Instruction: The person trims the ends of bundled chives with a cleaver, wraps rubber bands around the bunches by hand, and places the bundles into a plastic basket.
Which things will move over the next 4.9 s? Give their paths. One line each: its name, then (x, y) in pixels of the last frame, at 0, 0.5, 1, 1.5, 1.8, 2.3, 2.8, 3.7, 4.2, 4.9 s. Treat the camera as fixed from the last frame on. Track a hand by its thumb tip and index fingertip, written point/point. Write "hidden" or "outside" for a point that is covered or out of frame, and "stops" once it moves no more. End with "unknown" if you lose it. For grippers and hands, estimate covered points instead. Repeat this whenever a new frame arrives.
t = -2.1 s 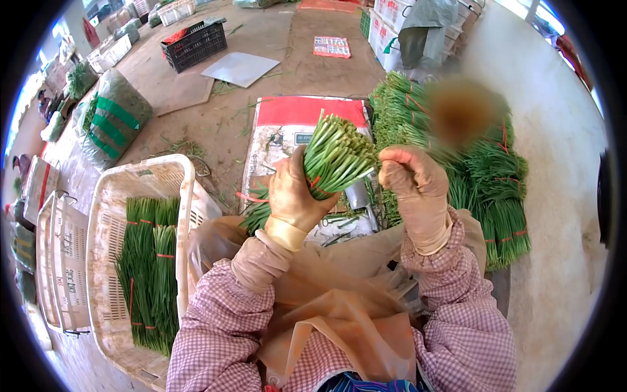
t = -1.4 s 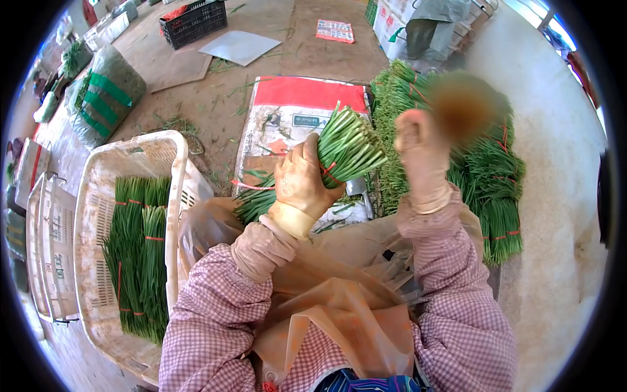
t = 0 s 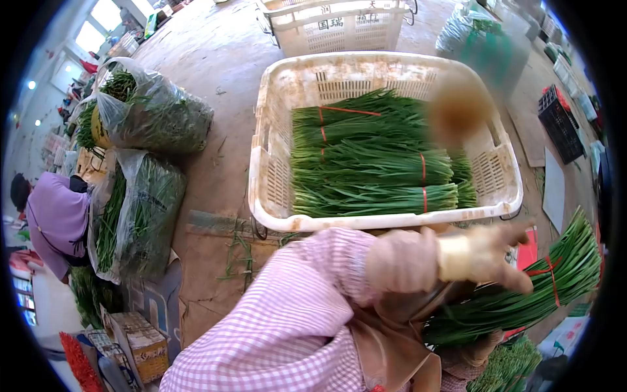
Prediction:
chive bundle with red tie: (519, 294) (537, 239) (383, 76) (390, 146) (383, 147) (403, 116) hidden hidden (389, 107) (389, 107)
chive bundle with red tie: hidden hidden hidden hidden hidden hidden outside outside outside (521, 350)
left hand: (518, 293)/(526, 226) (554, 266)/(545, 175) (419, 84)/(425, 51) (422, 153)/(419, 125) (417, 148)/(412, 134) (422, 140)/(429, 115) (495, 345)/(512, 329) (490, 378)/(500, 375) (544, 366)/(548, 352) (500, 351)/(539, 303)
right hand: (483, 319)/(497, 300) (494, 284)/(541, 277) (509, 300)/(509, 292) (450, 305)/(454, 300) (436, 305)/(440, 299) outside outside unknown

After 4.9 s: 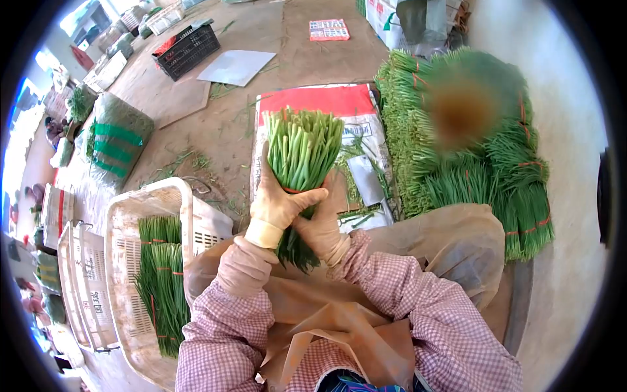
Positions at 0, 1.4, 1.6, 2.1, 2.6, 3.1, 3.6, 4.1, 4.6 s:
chive bundle with red tie: (300, 186) (295, 196) (292, 198) (293, 198) (297, 195) (301, 193) (314, 180) (326, 216) (311, 262)
steel cleaver: (367, 183) (359, 161) (330, 185) (337, 176) (332, 179) (322, 173) (371, 168) (377, 206) (377, 206)
left hand: (324, 196)/(267, 142) (321, 209)/(307, 172) (316, 207)/(299, 177) (323, 208)/(304, 175) (319, 205)/(306, 188) (320, 209)/(304, 175) (324, 178)/(299, 156) (327, 213)/(320, 171) (319, 242)/(318, 201)
right hand: (282, 208)/(315, 165) (364, 185)/(365, 178) (347, 203)/(346, 199) (350, 197)/(354, 198) (346, 193)/(351, 195) (338, 193)/(339, 195) (356, 184)/(371, 164) (317, 245)/(340, 186) (318, 219)/(348, 175)

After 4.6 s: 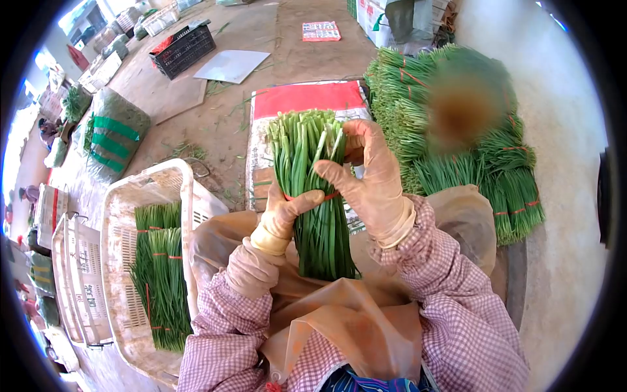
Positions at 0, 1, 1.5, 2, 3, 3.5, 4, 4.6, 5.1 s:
chive bundle with red tie: (313, 196) (324, 195) (318, 195) (323, 195) (326, 186) (317, 191) (324, 191) (338, 196) (333, 192)
left hand: (319, 193)/(315, 161) (329, 199)/(328, 166) (321, 195)/(318, 170) (328, 201)/(322, 172) (348, 204)/(307, 152) (341, 206)/(302, 158) (343, 207)/(309, 158) (353, 216)/(323, 162) (346, 213)/(317, 163)
right hand: (318, 166)/(342, 129) (362, 150)/(361, 156) (501, 84)/(496, 82) (346, 181)/(355, 179) (374, 184)/(377, 175) (379, 136)/(379, 136) (389, 141)/(391, 141) (404, 128)/(398, 131) (357, 165)/(362, 164)

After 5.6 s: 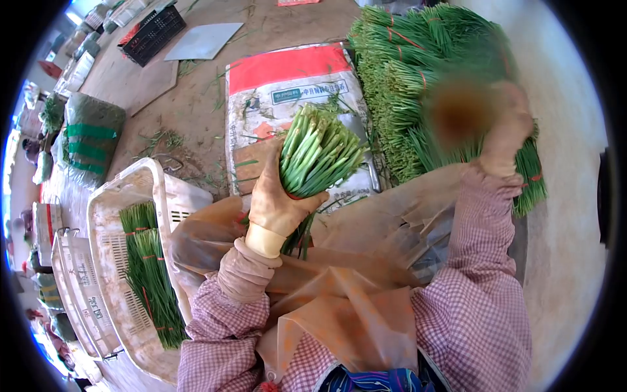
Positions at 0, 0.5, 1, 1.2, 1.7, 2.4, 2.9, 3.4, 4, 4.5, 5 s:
chive bundle with red tie: (307, 178) (287, 171) (296, 172) (297, 167) (294, 165) (300, 171) (299, 173) (294, 165) (278, 163) (274, 173) (279, 160)
steel cleaver: (361, 139) (361, 139) (361, 139) (361, 139) (361, 139) (361, 139) (361, 139) (356, 141) (354, 142) (346, 135) (332, 132)
left hand: (326, 196)/(282, 142) (305, 179)/(270, 140) (310, 185)/(288, 141) (308, 177)/(289, 139) (300, 173)/(290, 146) (305, 184)/(296, 149) (302, 186)/(296, 151) (303, 179)/(273, 136) (293, 172)/(282, 142) (297, 179)/(280, 143) (293, 156)/(270, 137)
right hand: (498, 86)/(492, 87) (317, 160)/(319, 154) (452, 113)/(439, 117) (333, 150)/(337, 149) (323, 137)/(331, 134) (372, 117)/(371, 112) (382, 85)/(374, 89) (355, 106)/(352, 113) (365, 163)/(369, 148) (362, 161)/(367, 150) (340, 153)/(341, 143)

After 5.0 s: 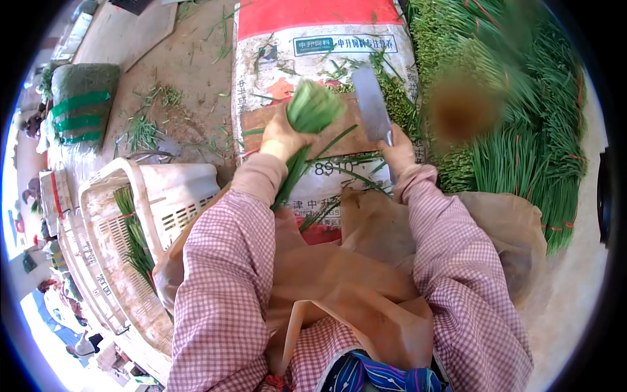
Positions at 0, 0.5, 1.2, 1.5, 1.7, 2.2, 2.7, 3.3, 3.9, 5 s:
chive bundle with red tie: (299, 139) (291, 160) (106, 277) (86, 312) (129, 273) (153, 257) (157, 256) (165, 248) hidden (135, 304)
steel cleaver: (372, 106) (379, 117) stops
left hand: (318, 138)/(289, 105) (154, 80)/(237, 41) (49, 314)/(36, 266) (74, 320)/(69, 306) (119, 273)/(98, 265) (143, 245)/(129, 238) (143, 244)/(136, 241) (143, 235)/(139, 241) (102, 216)/(89, 204) unknown
right hand: (380, 138)/(383, 124) (364, 170)/(349, 112) (376, 195)/(373, 192) (372, 187)/(371, 183) (363, 201)/(364, 192) (336, 226)/(340, 215) (336, 228)/(336, 215) (343, 218)/(345, 208) (561, 154)/(560, 151) unknown

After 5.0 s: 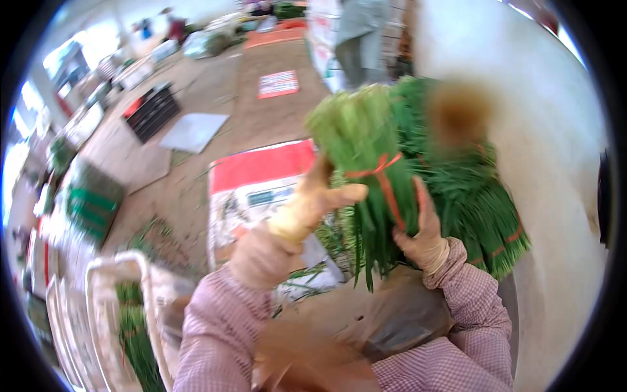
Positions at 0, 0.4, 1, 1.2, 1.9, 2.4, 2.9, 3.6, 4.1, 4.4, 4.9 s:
chive bundle with red tie: (377, 181) (201, 245) (201, 251) (207, 248) (208, 243) (182, 257) (220, 243) (242, 262) (239, 266) (246, 251) (215, 264)
steel cleaver: (315, 253) (315, 253) (315, 253) hidden hidden hidden (303, 243) (295, 228) (268, 245) (299, 225) (251, 239)
left hand: (363, 191)/(348, 140) (213, 263)/(200, 217) (167, 225)/(182, 209) (131, 222)/(150, 205) (126, 229)/(142, 213) (117, 232)/(131, 209) (232, 246)/(222, 217) (264, 270)/(253, 239) (261, 269)/(247, 240) (259, 252)/(245, 225) (194, 264)/(204, 222)
right hand: (393, 228)/(417, 177) (264, 245)/(268, 231) (271, 180)/(268, 172) (281, 218)/(275, 218) (219, 291)/(225, 287) (229, 296)/(216, 278) (319, 255)/(322, 253) (306, 248)/(308, 240) (290, 270)/(288, 264) (311, 251)/(314, 241) (227, 285)/(227, 251)

